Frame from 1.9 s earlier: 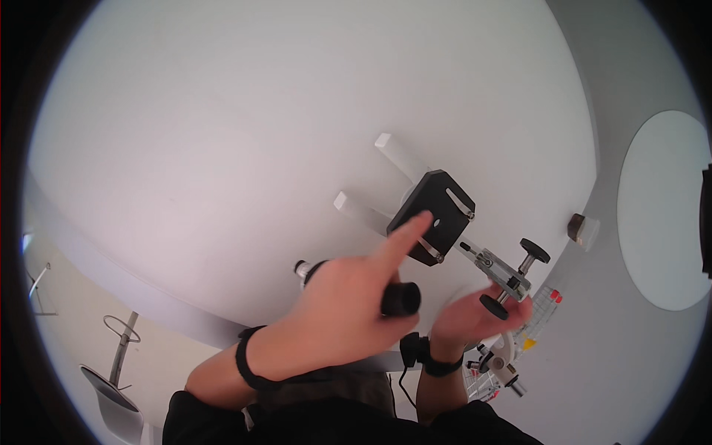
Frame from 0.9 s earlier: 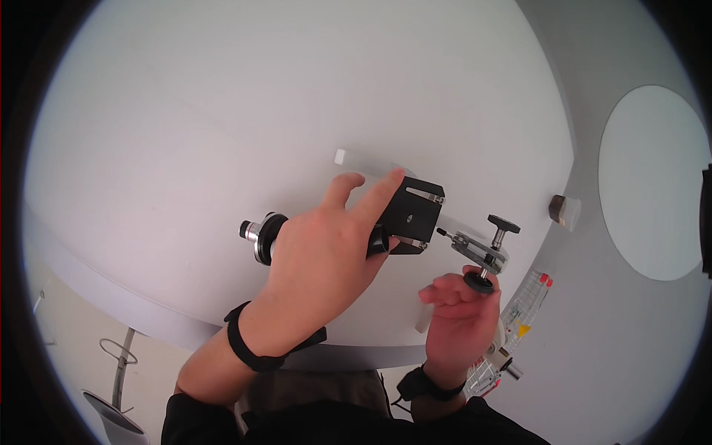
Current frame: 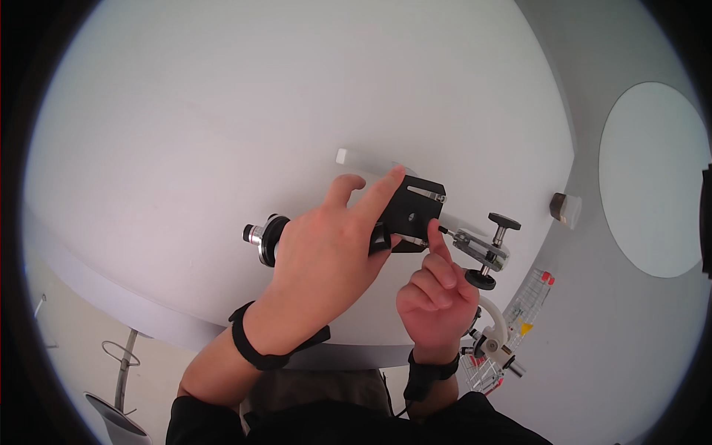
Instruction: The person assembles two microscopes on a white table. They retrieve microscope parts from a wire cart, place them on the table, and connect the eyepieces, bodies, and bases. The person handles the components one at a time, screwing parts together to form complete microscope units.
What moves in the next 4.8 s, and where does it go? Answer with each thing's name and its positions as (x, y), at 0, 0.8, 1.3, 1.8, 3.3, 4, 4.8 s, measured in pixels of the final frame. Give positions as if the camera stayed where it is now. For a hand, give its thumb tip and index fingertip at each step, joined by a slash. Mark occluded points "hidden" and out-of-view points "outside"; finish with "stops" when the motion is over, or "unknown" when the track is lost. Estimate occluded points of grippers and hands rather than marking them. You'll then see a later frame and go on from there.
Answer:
microscope tube with black eyepiece and objectives: (314, 239) (313, 238) (300, 286) (412, 272) (377, 219) (368, 269) (374, 280)
left hand: (384, 240)/(393, 175) (383, 241)/(390, 176) (265, 164)/(323, 172) (386, 219)/(406, 199) (385, 227)/(349, 139) (370, 285)/(377, 248) (373, 300)/(387, 260)
right hand: (463, 266)/(436, 222) (457, 271)/(429, 218) (395, 314)/(395, 265) (374, 313)/(391, 279) (436, 255)/(438, 252) (438, 236)/(443, 227) (437, 226)/(442, 223)

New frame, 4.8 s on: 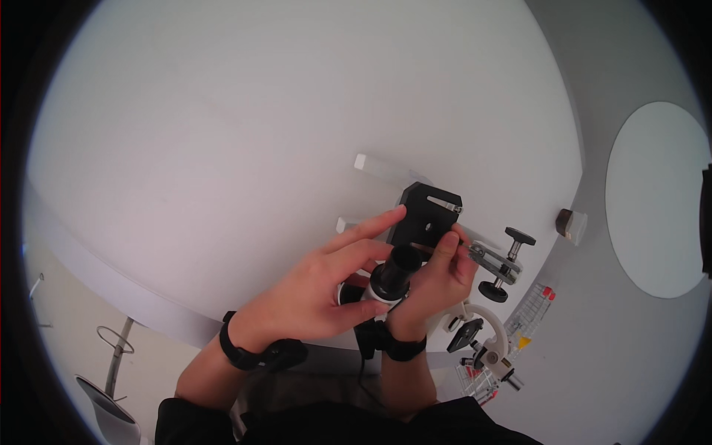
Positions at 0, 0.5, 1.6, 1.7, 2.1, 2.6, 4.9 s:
microscope tube with black eyepiece and objectives: (384, 287) (304, 249) (313, 277) (309, 270) (199, 219) (212, 223) hidden
silver revolving nosepiece of the cream microscope: (475, 362) (475, 362) (475, 362) (475, 362) (475, 362) (475, 362) (498, 347)
left hand: (381, 306)/(398, 267) (299, 261)/(306, 232) (273, 271)/(254, 221) (258, 259)/(249, 222) (146, 238)/(135, 213) (167, 231)/(157, 211) unknown
right hand: (447, 235)/(452, 233) (436, 294)/(437, 287) (393, 318)/(402, 311) (392, 318)/(401, 311) (367, 328)/(371, 321) (378, 349)/(380, 346) (500, 347)/(520, 330)

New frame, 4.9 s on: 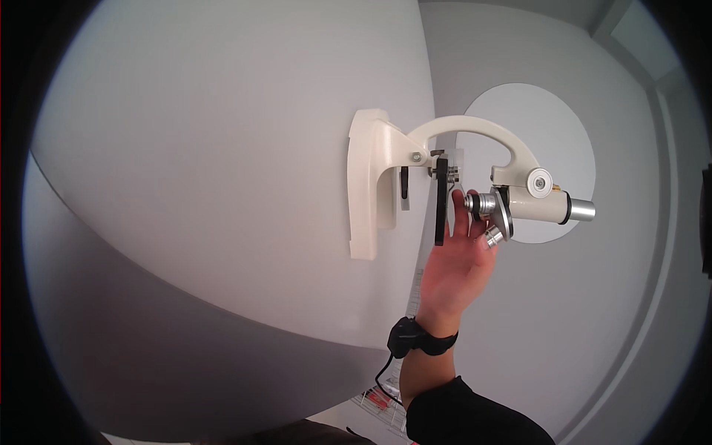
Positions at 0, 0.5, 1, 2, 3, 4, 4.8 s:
silver revolving nosepiece of the cream microscope: (495, 215) (492, 219) (486, 221) (487, 235) stops
right hand: (486, 238)/(493, 198) (495, 245)/(489, 195) (476, 245)/(472, 199) (192, 271)/(195, 223) (191, 307)/(183, 258) (193, 307)/(185, 254) (185, 282)/(183, 214)

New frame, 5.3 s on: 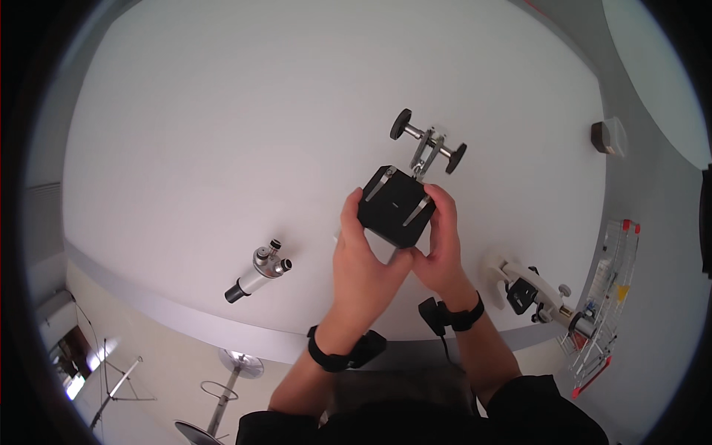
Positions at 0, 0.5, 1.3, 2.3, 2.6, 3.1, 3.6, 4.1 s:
white microscope stand with black stage and knobs: (399, 201) (423, 256) (418, 311) (419, 321) (417, 321) (414, 325) (414, 325) (419, 331)
left hand: (403, 244)/(358, 190) (434, 301)/(403, 247) (401, 268)/(410, 246) (393, 272)/(392, 261) (389, 274)/(390, 263) (388, 284)/(387, 265) (385, 279)/(390, 262) (392, 303)/(388, 274)
right hand: (402, 240)/(427, 187) (429, 270)/(432, 249) (429, 312)/(423, 301) (402, 309)/(411, 301) (401, 305)/(400, 306) (399, 308)/(400, 307) (402, 307)/(398, 309) (405, 315)/(407, 312)

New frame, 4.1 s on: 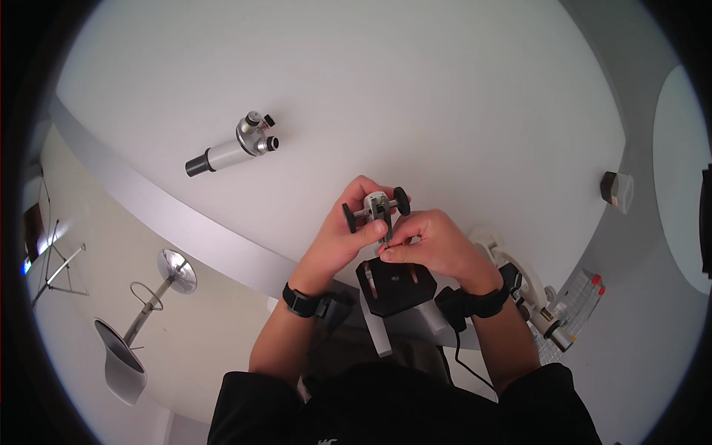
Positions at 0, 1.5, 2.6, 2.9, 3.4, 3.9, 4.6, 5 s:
white microscope stand with black stage and knobs: (394, 278) (415, 282) (416, 248) (441, 253) (395, 302) (233, 390) hidden hidden
left hand: (387, 225)/(385, 198) (386, 296)/(356, 249) (363, 278)/(355, 259) (347, 315)/(345, 296) (339, 338)/(359, 349) (219, 423)/(228, 376) unknown
right hand: (384, 254)/(387, 252) (408, 273)/(408, 267) (405, 266)/(409, 263) (421, 309)/(424, 305) (380, 370)/(385, 366) outside unknown

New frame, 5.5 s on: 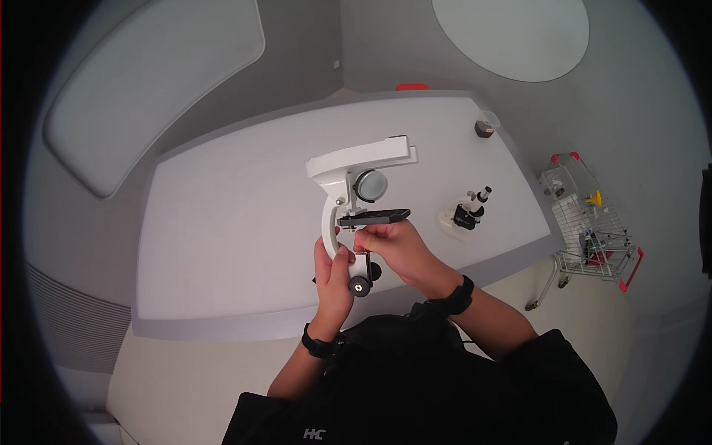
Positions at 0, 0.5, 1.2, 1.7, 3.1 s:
left hand: (343, 247)/(340, 230) (340, 247)/(335, 227) (340, 246)/(335, 228) (340, 248)/(335, 229) (336, 267)/(317, 245)
right hand: (358, 234)/(354, 243) (359, 234)/(355, 239) (358, 233)/(351, 241) (356, 234)/(352, 240) (358, 256)/(352, 248)

